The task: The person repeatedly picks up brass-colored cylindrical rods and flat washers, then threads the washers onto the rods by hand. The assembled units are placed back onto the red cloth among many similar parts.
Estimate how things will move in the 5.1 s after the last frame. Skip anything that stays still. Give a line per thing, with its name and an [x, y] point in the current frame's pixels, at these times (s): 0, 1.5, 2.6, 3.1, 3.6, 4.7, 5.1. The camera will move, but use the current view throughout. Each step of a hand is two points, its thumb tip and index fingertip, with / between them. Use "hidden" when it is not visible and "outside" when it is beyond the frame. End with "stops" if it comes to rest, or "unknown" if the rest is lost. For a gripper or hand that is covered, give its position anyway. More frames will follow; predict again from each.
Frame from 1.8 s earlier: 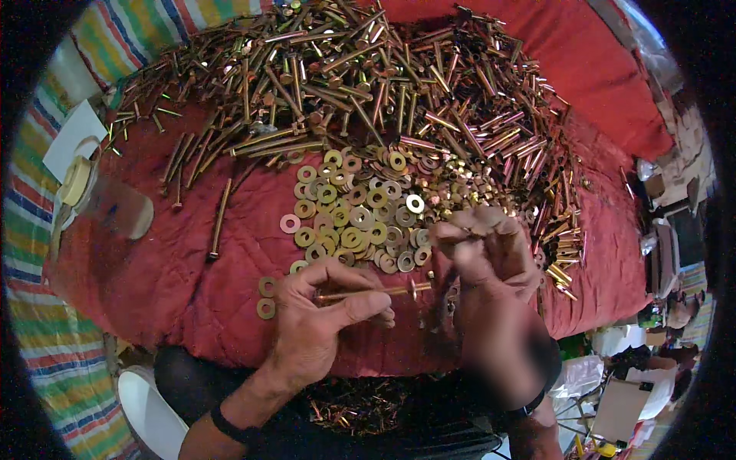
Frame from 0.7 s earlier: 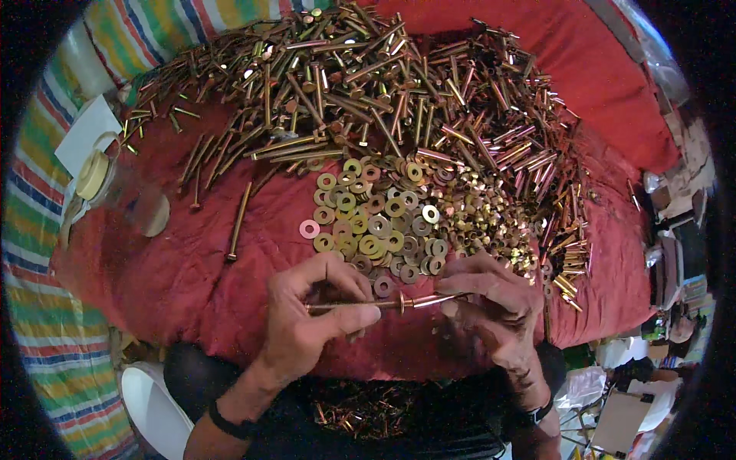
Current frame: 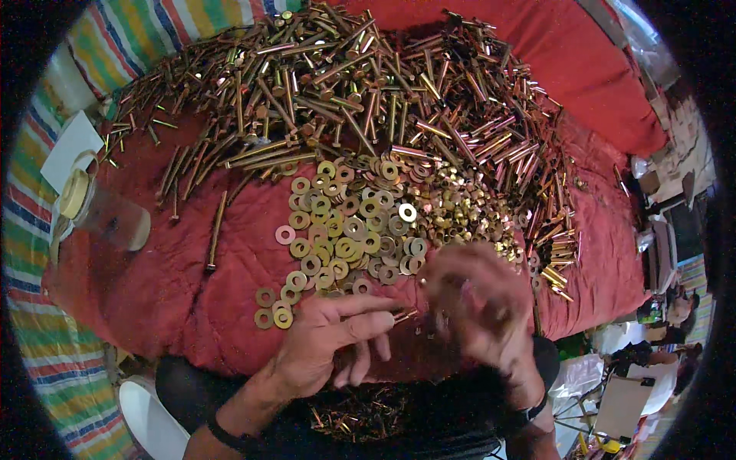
long brass bolt: [370, 327] [360, 338] [369, 339] [368, 337] [368, 338] hidden hidden
copper-colored metal sleeve: [385, 322] [371, 335] [380, 335] [379, 334] [379, 335] hidden hidden
long brass bolt: [216, 230] [216, 230] [216, 230] [216, 230] [216, 230] [228, 245] [233, 251]
left hand: [377, 316]/[395, 315] [374, 331]/[378, 342] [380, 335]/[385, 336] [381, 331]/[385, 337] [383, 332]/[383, 343] [235, 221]/[221, 199] [229, 220]/[247, 217]
right hand: [432, 300]/[429, 275] [422, 340]/[411, 311] [418, 338]/[431, 309] [419, 337]/[428, 291] [415, 342]/[424, 296] [502, 187]/[517, 167] [517, 187]/[532, 158]

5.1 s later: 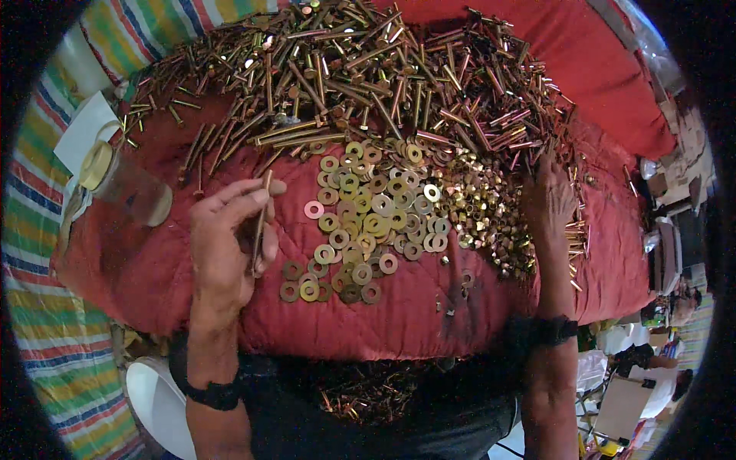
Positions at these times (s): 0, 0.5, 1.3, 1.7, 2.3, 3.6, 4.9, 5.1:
long brass bolt: [260, 224] [342, 276] [395, 301] [405, 307] [407, 312] [397, 304] [386, 293] [385, 295]
flat brass washer: hidden hidden hidden [449, 285] [444, 291] [416, 298] hidden hidden
copper-colored metal sleeve: hidden [541, 191] [472, 259] [466, 272] [461, 291] [490, 263] [399, 285] [399, 288]
left hand: [259, 192]/[276, 191] [345, 249]/[366, 248] [411, 297]/[411, 288] [418, 306]/[415, 291] [417, 315]/[419, 307] [414, 303]/[397, 298] [398, 283]/[400, 283] [397, 286]/[399, 287]
right hand: [531, 178]/[546, 150] [549, 211]/[524, 202] [473, 284]/[478, 274] [457, 292]/[454, 282] [447, 312]/[446, 285] [480, 258]/[486, 234] [448, 270]/[452, 253] [466, 258]/[470, 235]

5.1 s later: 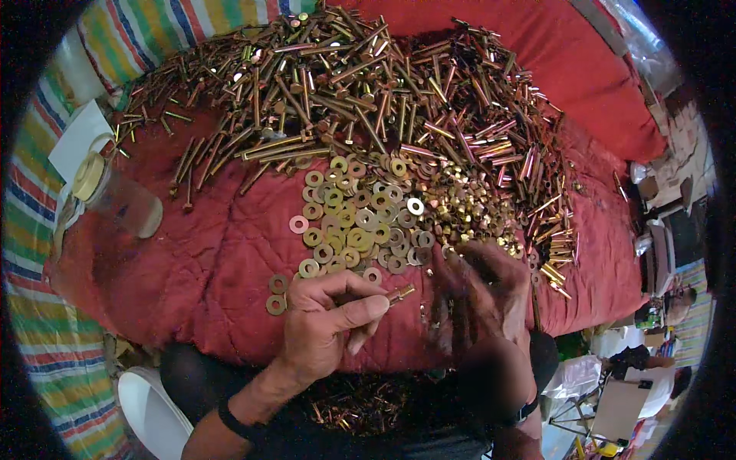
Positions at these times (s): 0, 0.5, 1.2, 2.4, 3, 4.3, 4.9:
long brass bolt: [368, 308] [366, 308] [370, 313] [382, 333] [391, 332] [386, 336] [386, 327]
copper-colored metal sleeve: [382, 301] [379, 301] [385, 308] [396, 332] [402, 328] [398, 333] [399, 322]
left hand: [380, 300]/[382, 300] [381, 299]/[383, 301] [389, 309]/[387, 309] [404, 337]/[394, 337] [411, 339]/[405, 323] [418, 339]/[402, 333] [410, 326]/[397, 324]
right hand: [450, 270]/[455, 248] [455, 263]/[458, 255] [461, 279]/[441, 262] [435, 338]/[436, 311] [442, 318]/[437, 303] [438, 327]/[439, 310] [466, 315]/[454, 305]

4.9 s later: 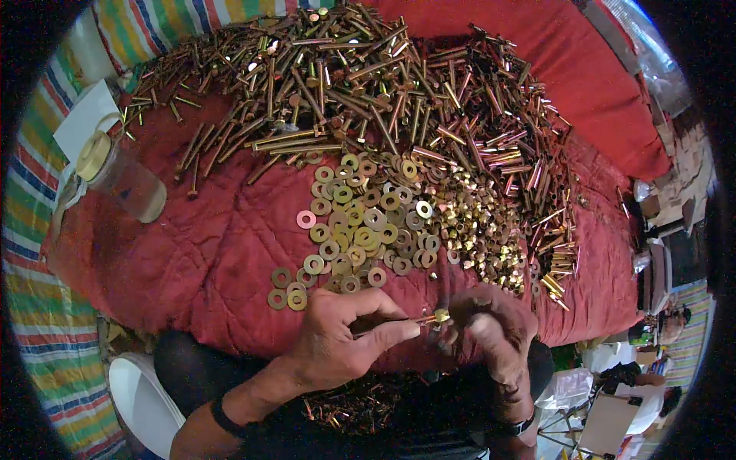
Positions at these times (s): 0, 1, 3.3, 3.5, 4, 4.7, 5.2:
long brass bolt: hidden hidden hidden hidden hidden [295, 203] [335, 254]
copper-colored metal sleeve: hidden hidden hidden hidden hidden [450, 260] [471, 252]
left hand: [413, 328]/[399, 326] [413, 338]/[403, 336] [268, 204]/[256, 175] [261, 181]/[257, 138] [284, 164]/[289, 142] [317, 198]/[314, 181] [351, 236]/[362, 244]
right hand: [470, 320]/[457, 310] [434, 346]/[448, 311] [493, 173]/[500, 153] [481, 158]/[483, 136] [486, 219]/[479, 210] [432, 264]/[435, 253] [445, 253]/[438, 255]

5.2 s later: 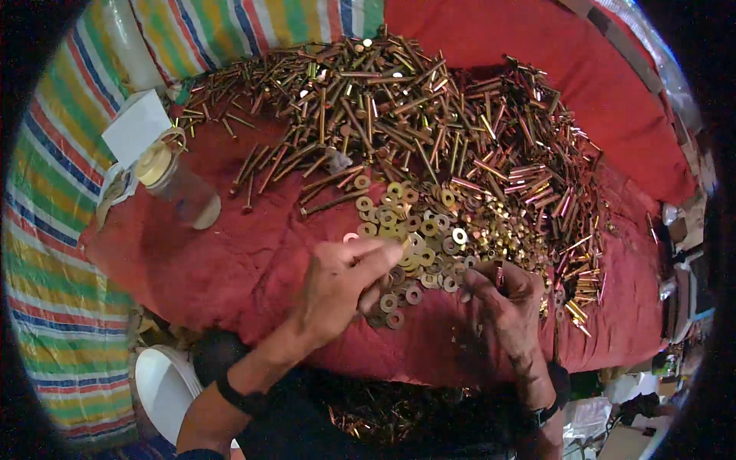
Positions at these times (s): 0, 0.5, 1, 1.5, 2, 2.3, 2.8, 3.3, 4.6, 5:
long brass bolt: [377, 271] [404, 320] [419, 329] [405, 323] [404, 327] [404, 329] [401, 323] [396, 314] [398, 323] [397, 331]
flat brass washer: [470, 276] [448, 299] [446, 322] [431, 314] hidden hidden hidden hidden hidden hidden
copper-colored metal sleeve: [499, 276] [472, 306] [512, 284] [476, 293] [438, 316] [418, 327] [415, 319] [410, 310] [413, 320] [411, 329]
left hand: [393, 256]/[402, 264] [422, 323]/[426, 302] [433, 335]/[431, 319] [422, 320]/[423, 313] [418, 313]/[428, 300] [420, 327]/[426, 322] [417, 325]/[421, 315] [413, 313]/[415, 308] [410, 317]/[412, 326] [409, 329]/[409, 338]
right hand: [475, 276]/[469, 277] [451, 317]/[455, 300] [530, 249]/[493, 257] [464, 272]/[464, 269] [438, 324]/[441, 298] [505, 285]/[510, 269] [502, 268]/[500, 255] [486, 285]/[469, 276] [453, 329]/[453, 309] [470, 374]/[451, 310]

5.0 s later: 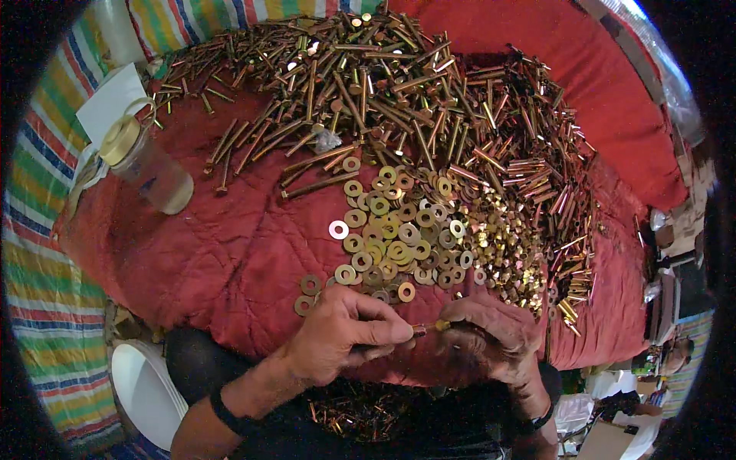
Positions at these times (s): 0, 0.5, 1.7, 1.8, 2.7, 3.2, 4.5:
long brass bolt: [389, 332] [400, 337] [401, 337] [401, 336] [391, 384] hidden hidden
copper-colored metal sleeve: [405, 330] [420, 334] [415, 334] [415, 334] [404, 392] hidden hidden
small brass cone nut: [443, 325] [453, 327] [449, 329] [447, 328] [426, 406] hidden hidden
left hand: [403, 331]/[402, 339] [419, 344]/[416, 333] [416, 340]/[417, 337] [415, 339]/[416, 336] [404, 354]/[402, 349] [306, 198]/[314, 162] [362, 265]/[376, 267]
right hand: [470, 380]/[446, 308] [470, 311]/[462, 306] [444, 346]/[452, 313] [445, 346]/[454, 312] [497, 293]/[499, 285] [553, 212]/[549, 187] [460, 291]/[461, 277]

